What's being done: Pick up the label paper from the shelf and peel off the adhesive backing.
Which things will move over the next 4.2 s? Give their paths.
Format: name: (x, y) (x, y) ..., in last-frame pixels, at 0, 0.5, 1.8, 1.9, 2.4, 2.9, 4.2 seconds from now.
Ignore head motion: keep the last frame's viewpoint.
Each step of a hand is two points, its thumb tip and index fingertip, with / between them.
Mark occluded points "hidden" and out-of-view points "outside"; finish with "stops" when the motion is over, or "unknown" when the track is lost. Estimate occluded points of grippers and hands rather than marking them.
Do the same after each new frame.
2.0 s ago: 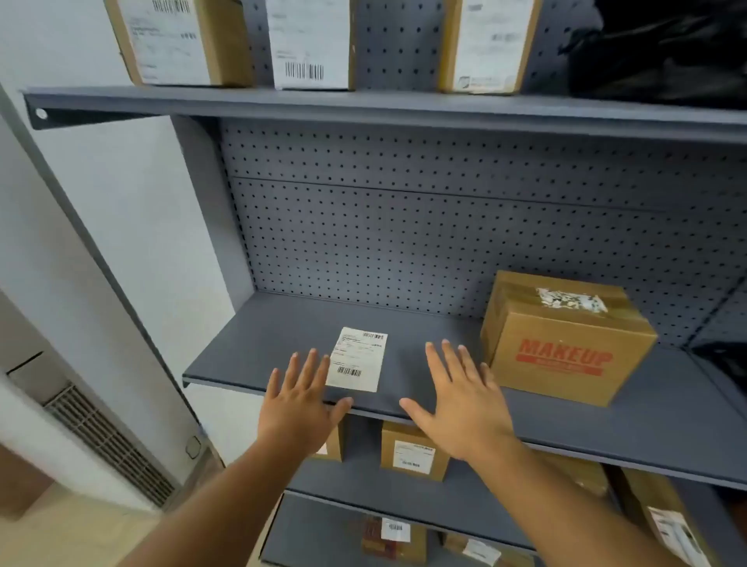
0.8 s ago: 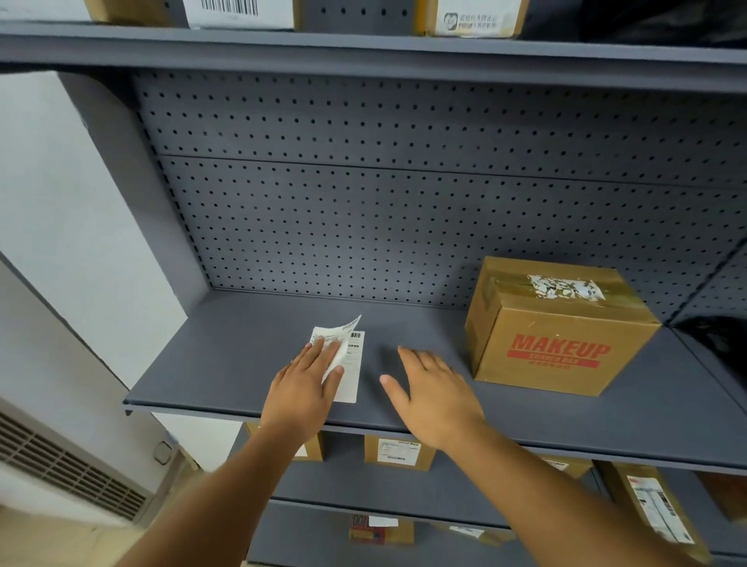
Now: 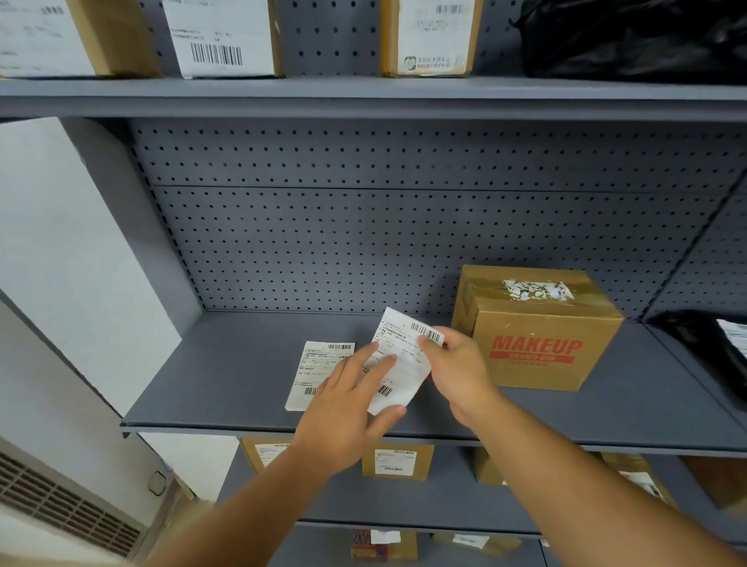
white printed shipping label: (400, 360) (430, 396) (482, 416) (472, 412) (418, 382) (412, 386) (496, 322)
left hand: (401, 404)/(391, 353) (391, 344)/(387, 325) (431, 381)/(442, 394) (429, 375)/(439, 387) (405, 349)/(420, 357) (412, 344)/(427, 352) (383, 343)/(392, 349)
right hand: (423, 336)/(412, 334) (445, 348)/(431, 351) (461, 358)/(452, 360) (451, 357)/(449, 348) (423, 348)/(413, 348) (429, 343)/(425, 348) (560, 320)/(551, 325)

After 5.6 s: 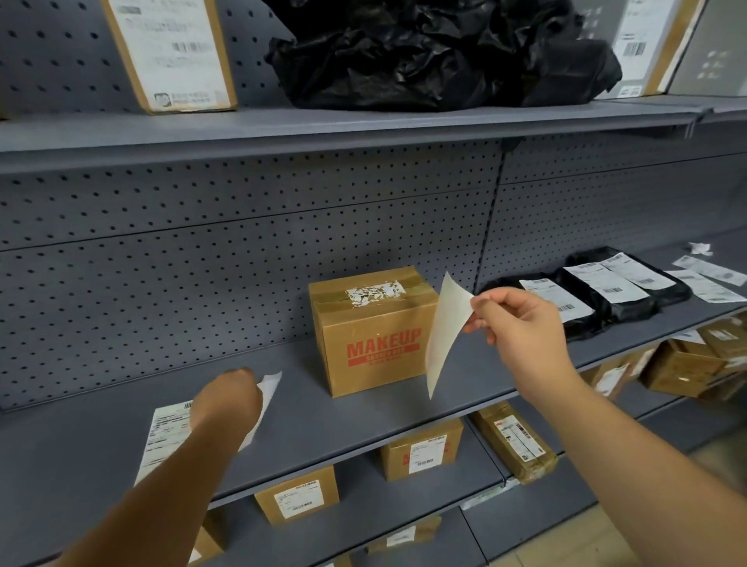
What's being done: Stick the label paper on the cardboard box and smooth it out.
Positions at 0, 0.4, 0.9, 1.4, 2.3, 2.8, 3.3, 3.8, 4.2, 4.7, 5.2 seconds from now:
white printed shipping label: (446, 332) (453, 320) (429, 311) (433, 332) (399, 331) (416, 331) (405, 315) (396, 310) (397, 307) (394, 326) (391, 321)
white label backing paper: (261, 403) (264, 381) (259, 409) stops
left hand: (238, 388)/(245, 391) (240, 380)/(242, 380) (445, 349)/(423, 333) (415, 325)/(415, 326) (367, 330)/(372, 334) (384, 330)/(387, 335) (357, 344)/(337, 293) (352, 332)/(336, 291) (344, 302)/(336, 279) (339, 296)/(338, 283) (340, 294)/(338, 281)
right hand: (477, 301)/(470, 307) (475, 292)/(473, 298) (450, 292)/(444, 302) (449, 294)/(442, 301) (427, 316)/(421, 324) (441, 315)/(439, 320) (432, 303)/(429, 308) (423, 300)/(421, 304) (426, 295)/(422, 301) (421, 311)/(418, 319) (418, 307)/(416, 315)

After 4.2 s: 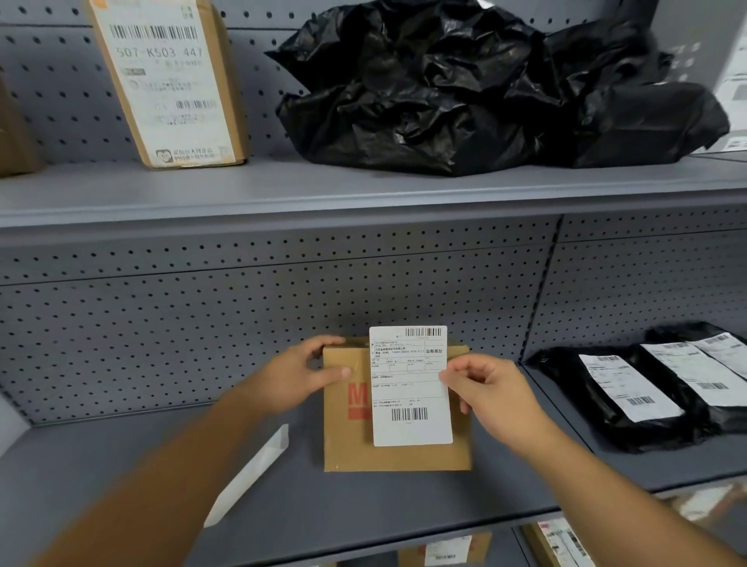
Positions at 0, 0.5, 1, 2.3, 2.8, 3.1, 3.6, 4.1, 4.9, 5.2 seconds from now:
white printed shipping label: (410, 385) (404, 406) (403, 399) stops
left hand: (349, 369)/(347, 339) (347, 360)/(350, 343) (348, 358)/(350, 341) (351, 360)/(351, 342) (387, 352)/(342, 324) (399, 350)/(345, 331) (372, 337)/(350, 336) (390, 354)/(340, 344) (370, 359)/(343, 347) (390, 388)/(337, 348)
right hand: (446, 374)/(440, 382) (439, 391)/(435, 402) (437, 385)/(433, 395) (433, 365)/(453, 366) (406, 355)/(442, 324) (405, 347)/(445, 331) (436, 340)/(445, 334) (411, 362)/(455, 333) (433, 360)/(462, 331) (413, 389)/(451, 364)

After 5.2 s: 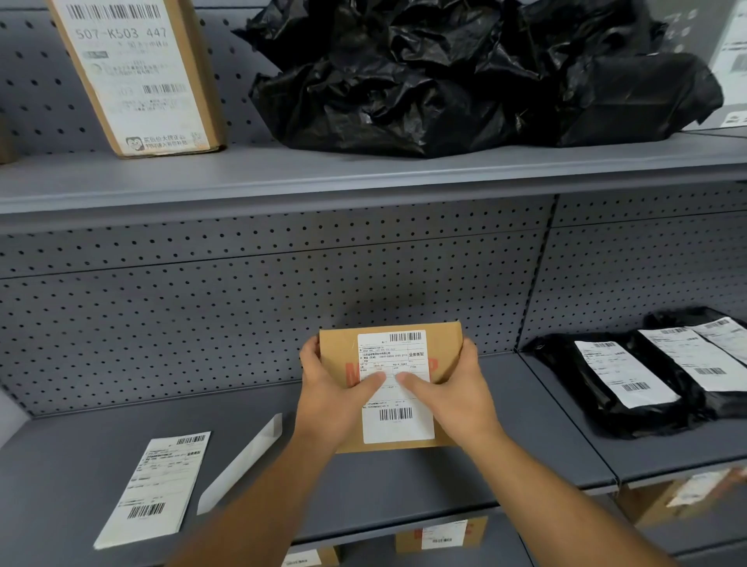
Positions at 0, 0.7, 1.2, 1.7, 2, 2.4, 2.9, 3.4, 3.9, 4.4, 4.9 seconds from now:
white printed shipping label: (394, 386) (394, 378) (395, 378) (396, 377) (396, 380) (396, 378) (395, 380) (396, 381) (396, 382) (397, 390) (395, 413)
left hand: (379, 377)/(327, 338) (360, 369)/(323, 328) (391, 390)/(326, 339) (364, 392)/(333, 344) (399, 401)/(331, 353) (363, 408)/(331, 354) (388, 420)/(314, 355) (378, 428)/(331, 370) (369, 437)/(322, 360) (357, 431)/(327, 373) (349, 461)/(324, 400)
right hand: (402, 378)/(441, 353) (426, 367)/(447, 332) (402, 390)/(442, 349) (424, 383)/(449, 341) (398, 406)/(443, 353) (431, 403)/(449, 347) (409, 427)/(459, 344) (417, 428)/(450, 352) (428, 442)/(444, 356) (433, 421)/(440, 375) (432, 447)/(437, 395)

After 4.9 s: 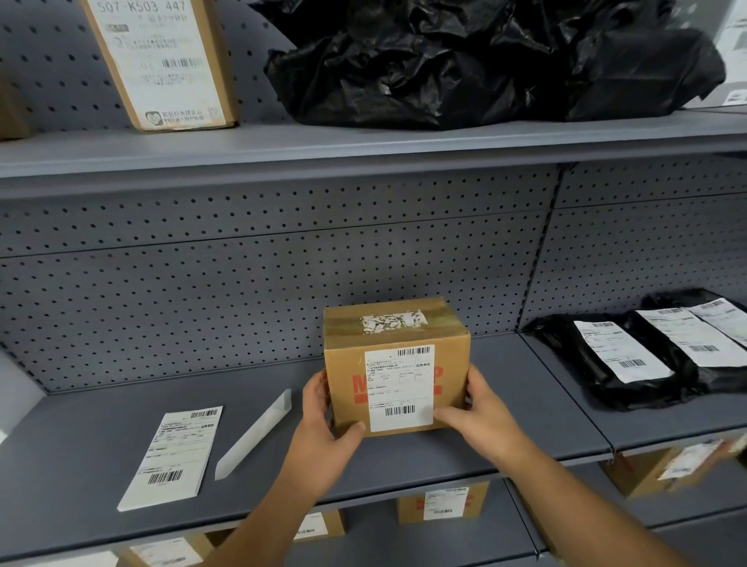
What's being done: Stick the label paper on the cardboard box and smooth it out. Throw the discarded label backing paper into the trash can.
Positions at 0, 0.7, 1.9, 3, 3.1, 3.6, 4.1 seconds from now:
white label backing paper: (254, 434) (280, 405) (250, 454) outside outside outside outside
cardboard box with red MAKEUP print: (397, 369) (381, 361) (381, 361) (381, 361) (381, 361) hidden hidden
left hand: (358, 430)/(334, 373) (292, 410)/(269, 373) (285, 464)/(292, 451) outside outside outside outside
right hand: (437, 417)/(442, 369) (448, 343)/(475, 296) (351, 472)/(350, 394) outside outside outside outside

